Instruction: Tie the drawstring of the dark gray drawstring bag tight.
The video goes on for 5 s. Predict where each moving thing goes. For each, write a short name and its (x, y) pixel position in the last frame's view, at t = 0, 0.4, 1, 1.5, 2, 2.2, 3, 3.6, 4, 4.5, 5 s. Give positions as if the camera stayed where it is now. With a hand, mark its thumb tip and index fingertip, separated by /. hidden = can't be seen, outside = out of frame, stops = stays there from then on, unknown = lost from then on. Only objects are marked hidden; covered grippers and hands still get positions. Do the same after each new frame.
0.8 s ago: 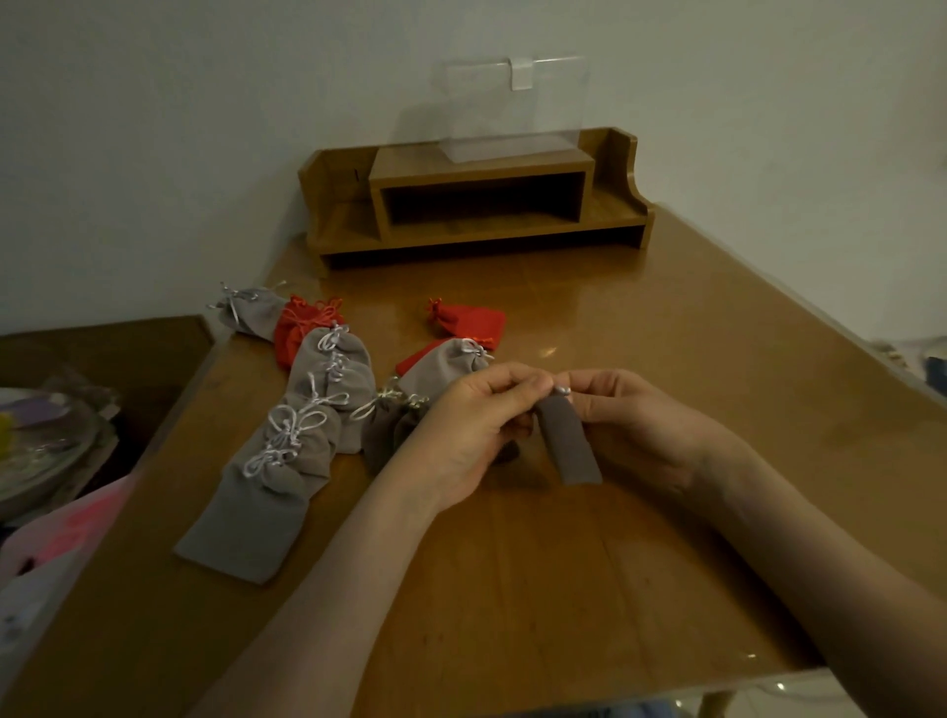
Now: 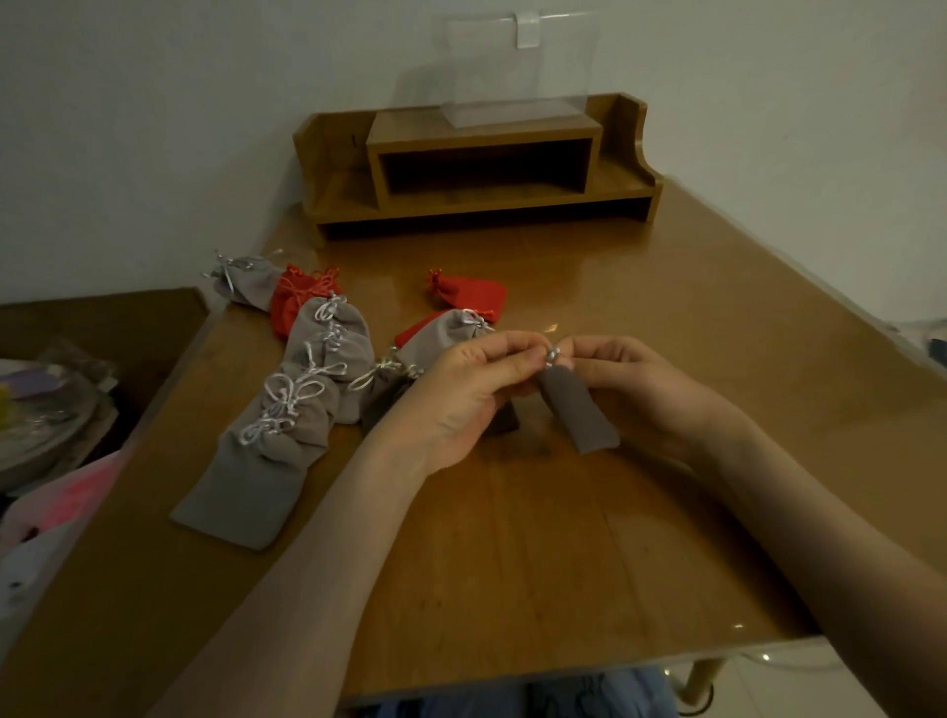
small dark gray drawstring bag: (577, 407) (556, 443) (550, 438) (570, 405) (565, 417) (568, 422) (553, 413) (564, 416) (571, 410) (569, 409) (561, 393)
left hand: (545, 356)/(557, 348) (533, 405)/(530, 398) (522, 382)/(518, 389) (531, 363)/(525, 373) (538, 366)/(539, 381) (541, 380)/(533, 394) (528, 363)/(533, 362) (527, 365)/(529, 374) (529, 368)/(528, 374) (534, 356)/(533, 366) (533, 346)/(528, 355)
right hand: (555, 370)/(528, 379) (533, 394)/(530, 408) (528, 382)/(526, 403) (552, 343)/(535, 377) (540, 372)/(536, 380) (537, 380)/(534, 393) (540, 359)/(529, 372) (543, 366)/(541, 379) (544, 370)/(533, 376) (547, 356)/(539, 373) (551, 367)/(535, 360)

